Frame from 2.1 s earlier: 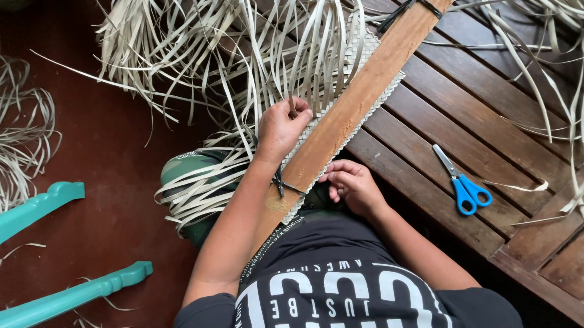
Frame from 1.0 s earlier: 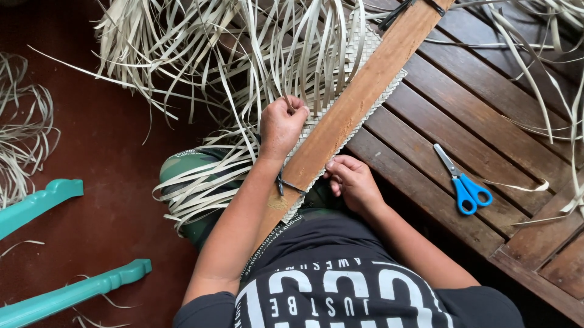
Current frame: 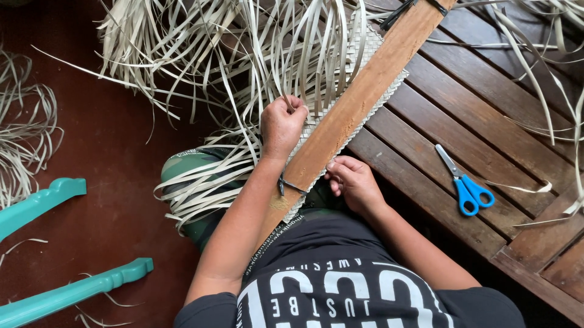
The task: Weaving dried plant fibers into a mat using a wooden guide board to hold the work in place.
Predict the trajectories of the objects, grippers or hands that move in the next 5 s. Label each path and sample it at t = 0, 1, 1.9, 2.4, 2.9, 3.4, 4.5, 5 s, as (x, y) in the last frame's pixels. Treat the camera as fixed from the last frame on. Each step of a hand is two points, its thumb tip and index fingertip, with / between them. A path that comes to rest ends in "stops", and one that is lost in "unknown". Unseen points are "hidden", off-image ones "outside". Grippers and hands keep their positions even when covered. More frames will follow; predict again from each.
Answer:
left hand: (305, 112)/(306, 114) (315, 118)/(311, 116) (311, 104)/(309, 100) (305, 122)/(302, 112) (316, 198)/(317, 155) (321, 182)/(312, 155) (304, 181)/(301, 134) (303, 185)/(305, 145)
right hand: (329, 165)/(329, 166) (328, 166)/(328, 168) (339, 153)/(333, 160) (335, 158)/(333, 161) (329, 164)/(331, 165) (329, 165)/(330, 166) (324, 168)/(327, 168) (322, 167)/(328, 166)

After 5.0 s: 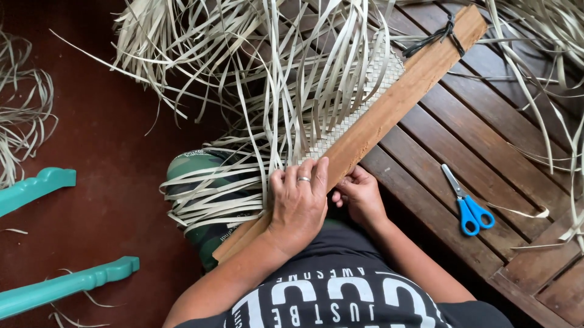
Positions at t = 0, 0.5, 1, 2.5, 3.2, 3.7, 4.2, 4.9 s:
left hand: (317, 193)/(325, 155) (316, 191)/(320, 144) (312, 194)/(316, 140) (319, 193)/(321, 144) (321, 193)/(321, 142) (316, 135)/(326, 130) (323, 128)/(320, 114) (327, 128)/(325, 126)

